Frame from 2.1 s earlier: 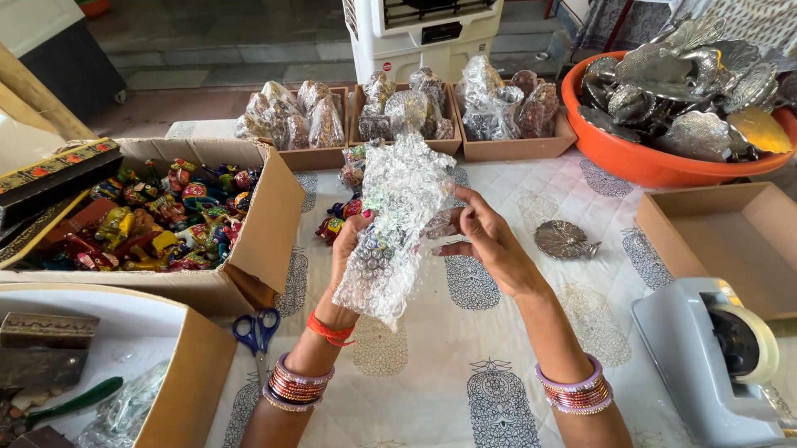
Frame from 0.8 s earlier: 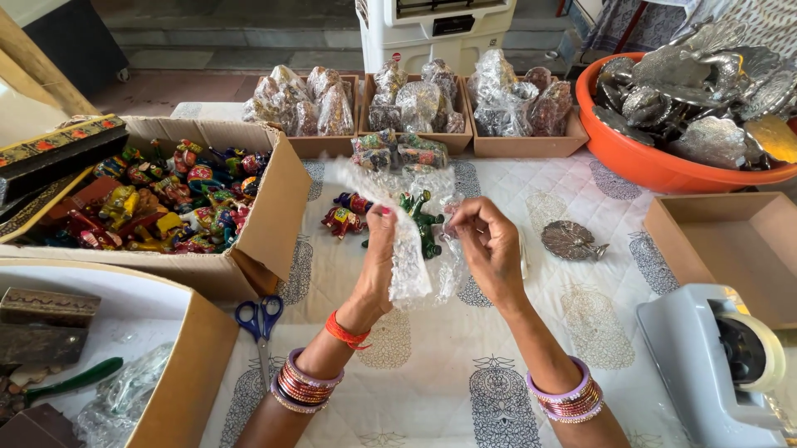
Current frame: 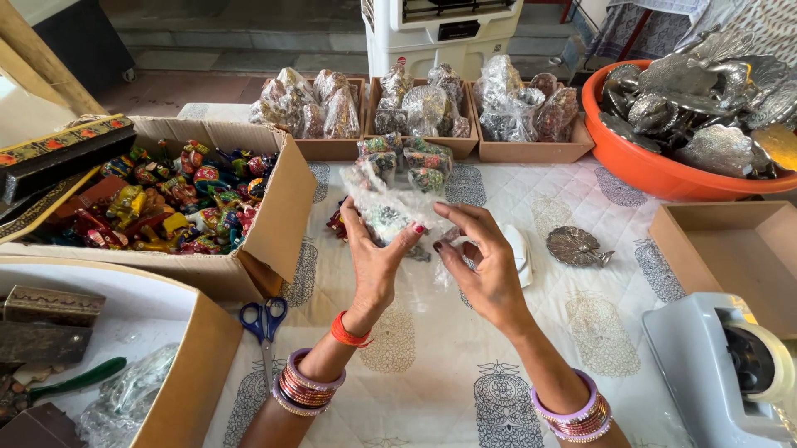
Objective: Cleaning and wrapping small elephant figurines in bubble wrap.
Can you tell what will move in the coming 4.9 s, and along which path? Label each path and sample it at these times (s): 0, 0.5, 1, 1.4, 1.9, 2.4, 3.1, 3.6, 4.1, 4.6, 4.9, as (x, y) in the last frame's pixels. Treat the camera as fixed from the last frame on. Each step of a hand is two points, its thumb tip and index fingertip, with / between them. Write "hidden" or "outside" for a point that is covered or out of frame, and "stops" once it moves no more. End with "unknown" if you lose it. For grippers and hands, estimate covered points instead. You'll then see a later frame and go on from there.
green elephant figurine with blue saddle: (394, 224) (395, 227) (381, 228) (377, 228) (377, 226) (410, 228) (414, 225) (417, 223) (420, 240) stops
clear bubble wrap sheet: (401, 218) (397, 214) (377, 219) (371, 218) (370, 218) (405, 216) (415, 216) (424, 221) (426, 240) (434, 242) (437, 237)
left hand: (420, 228)/(371, 194) (419, 237)/(392, 199) (390, 236)/(371, 199) (392, 231)/(372, 202) (388, 236)/(374, 203) (415, 241)/(393, 197) (431, 237)/(410, 199) (433, 241)/(407, 193) (419, 255)/(424, 200) (427, 255)/(426, 205) (432, 255)/(408, 195)
right hand: (438, 251)/(437, 207) (436, 255)/(443, 211) (417, 266)/(409, 235) (409, 273)/(397, 243) (399, 273)/(391, 249) (439, 246)/(442, 214) (466, 230)/(469, 192) (480, 220)/(488, 183) (483, 246)/(482, 220) (490, 252)/(477, 241) (501, 249)/(482, 239)

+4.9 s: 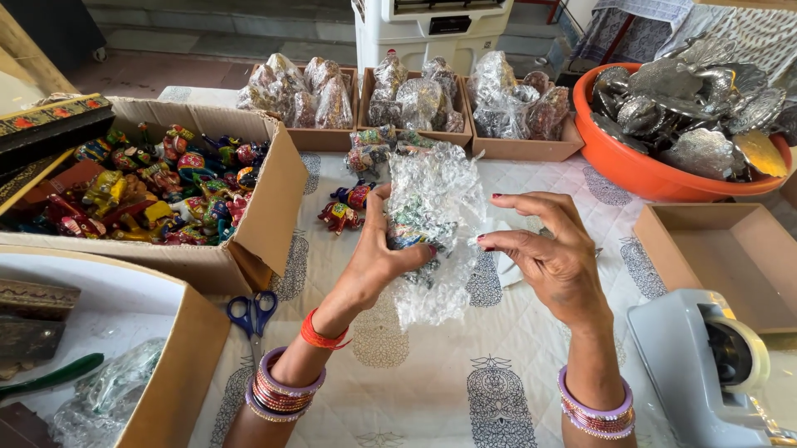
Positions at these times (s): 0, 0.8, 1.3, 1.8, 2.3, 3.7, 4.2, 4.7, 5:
green elephant figurine with blue saddle: (420, 233) (418, 232) (414, 229) (407, 221) (418, 238) (450, 299) (469, 317) (469, 317) (466, 332)
clear bubble wrap sheet: (433, 233) (429, 229) (427, 228) (403, 233) (413, 232) (393, 246) (422, 273) (472, 277) (464, 257)
left hand: (429, 250)/(404, 189) (426, 250)/(401, 186) (402, 246)/(420, 183) (401, 236)/(423, 211) (416, 242)/(401, 195) (395, 217)/(385, 215) (454, 280)/(456, 283) (447, 280)/(456, 273) (447, 276)/(459, 270)
right hand: (498, 245)/(482, 234) (480, 230)/(490, 186) (491, 217)/(505, 181) (498, 205)/(512, 181) (436, 245)/(436, 209) (456, 323)/(431, 291) (469, 287)/(450, 244) (483, 317)/(486, 275) (468, 354)/(466, 319)

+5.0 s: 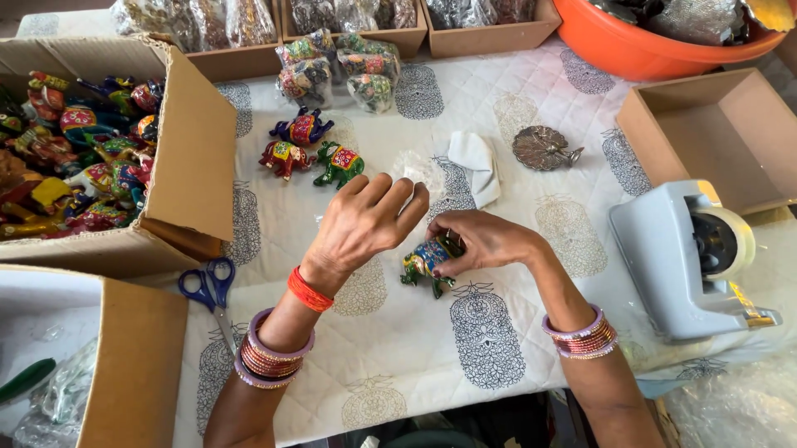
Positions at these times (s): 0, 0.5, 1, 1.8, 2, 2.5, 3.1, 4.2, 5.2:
green elephant figurine with blue saddle: (431, 260) (433, 229) (430, 231) (430, 231) (430, 231) (430, 231) (430, 231) (479, 222) (424, 222)
clear bubble wrap sheet: (417, 177) (420, 161) (432, 174) (441, 234) (441, 234) (441, 234) (436, 233) (479, 216) (435, 228)
left hand: (402, 202)/(414, 193) (398, 196)/(417, 178) (396, 188)/(411, 168) (373, 200)/(398, 204) (374, 189)/(403, 174) (401, 248)/(366, 193) (404, 280)/(404, 252) (378, 263)/(366, 234) (402, 244)/(404, 230)
right hand: (440, 276)/(436, 239) (438, 261)/(433, 202) (462, 186)/(462, 171) (450, 304)/(451, 287) (479, 219)/(478, 200) (482, 209)/(487, 179) (480, 219)/(470, 208) (488, 243)/(467, 206) (466, 243)/(456, 228)

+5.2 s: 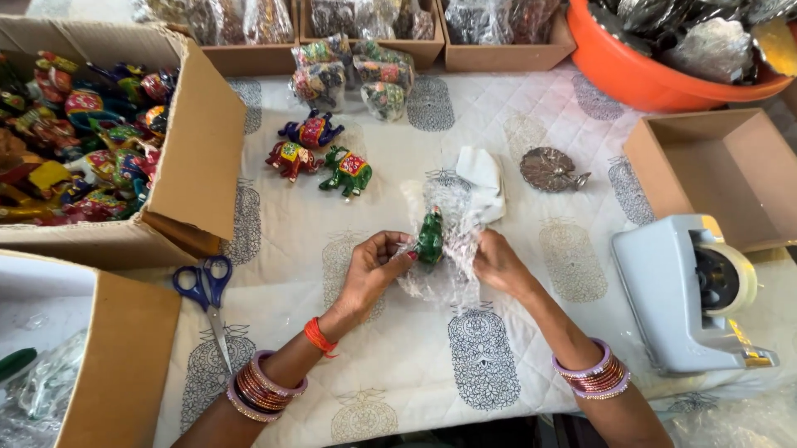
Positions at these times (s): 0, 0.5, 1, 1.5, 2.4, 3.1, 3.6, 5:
green elephant figurine with blue saddle: (431, 236) (441, 241) (438, 253) (432, 252) (431, 255) (438, 251) (437, 252) (431, 250)
left hand: (409, 257)/(411, 243) (404, 250)/(404, 250) (396, 244)/(399, 247) (404, 245)/(408, 249) (436, 266)/(415, 233) (420, 255)/(415, 218) (422, 258)/(429, 230) (409, 246)/(426, 224)
right hand: (471, 260)/(461, 244) (470, 237)/(465, 211) (447, 257)/(441, 222) (429, 260)/(423, 229) (434, 273)/(439, 230) (460, 239)/(457, 223) (460, 236)/(456, 210) (463, 244)/(445, 226)

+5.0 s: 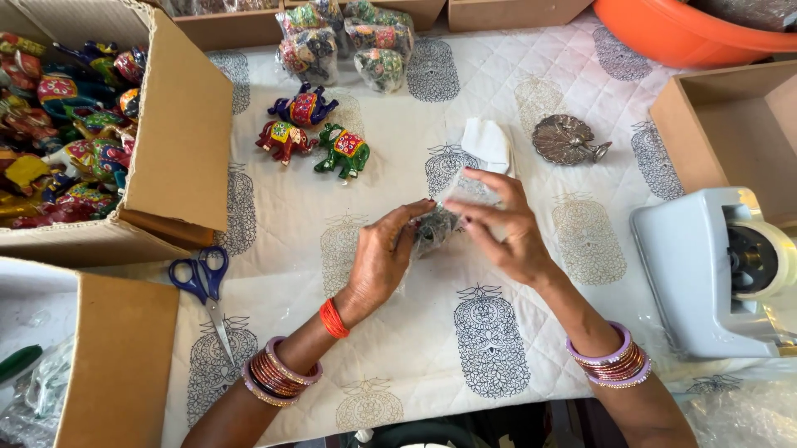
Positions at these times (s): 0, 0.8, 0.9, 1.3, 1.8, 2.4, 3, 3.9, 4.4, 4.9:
green elephant figurine with blue saddle: (432, 229) (407, 204) (423, 203) (458, 201) (466, 199) (472, 193) (459, 200) stops
clear bubble wrap sheet: (438, 219) (410, 201) (420, 201) (468, 194) (472, 193) (473, 189) (454, 205) (456, 217) (459, 205) (459, 201)
left hand: (408, 226)/(427, 201) (381, 212)/(381, 184) (387, 214)/(384, 187) (427, 241)/(397, 184) (410, 246)/(420, 215) (426, 250)/(391, 183) (409, 234)/(397, 223) (421, 271)/(437, 253) (434, 244)/(441, 231) (441, 219)/(439, 207)
right hand: (467, 222)/(447, 203) (469, 203)/(492, 150) (451, 227)/(461, 173) (468, 219)/(471, 199) (481, 214)/(483, 188) (488, 210)/(489, 197) (471, 212)/(470, 199) (491, 220)/(488, 183) (474, 252)/(473, 237) (471, 220)/(469, 215)

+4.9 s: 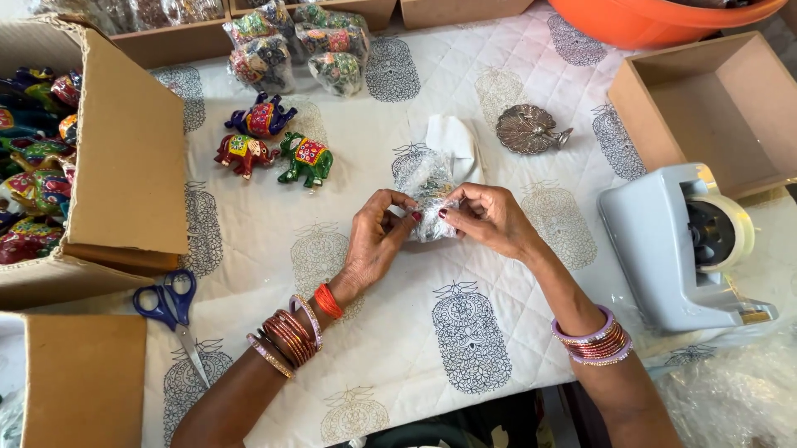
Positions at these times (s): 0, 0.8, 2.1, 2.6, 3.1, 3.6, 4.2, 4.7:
green elephant figurine with blue saddle: (432, 197) (432, 197) (432, 197) (432, 197) (432, 197) (432, 197) (424, 212) (427, 206)
left hand: (415, 219)/(413, 207) (406, 209)/(407, 205) (418, 223)/(410, 199) (420, 224)/(411, 197) (402, 216)/(401, 192) (401, 219)/(407, 214) (399, 240)/(406, 199) (421, 237)/(410, 191)
right hand: (446, 217)/(443, 213) (463, 199)/(463, 186) (443, 237)/(433, 224) (447, 236)/(444, 228) (459, 231)/(452, 222) (472, 234)/(467, 225) (441, 254)/(471, 145) (448, 217)/(460, 158)

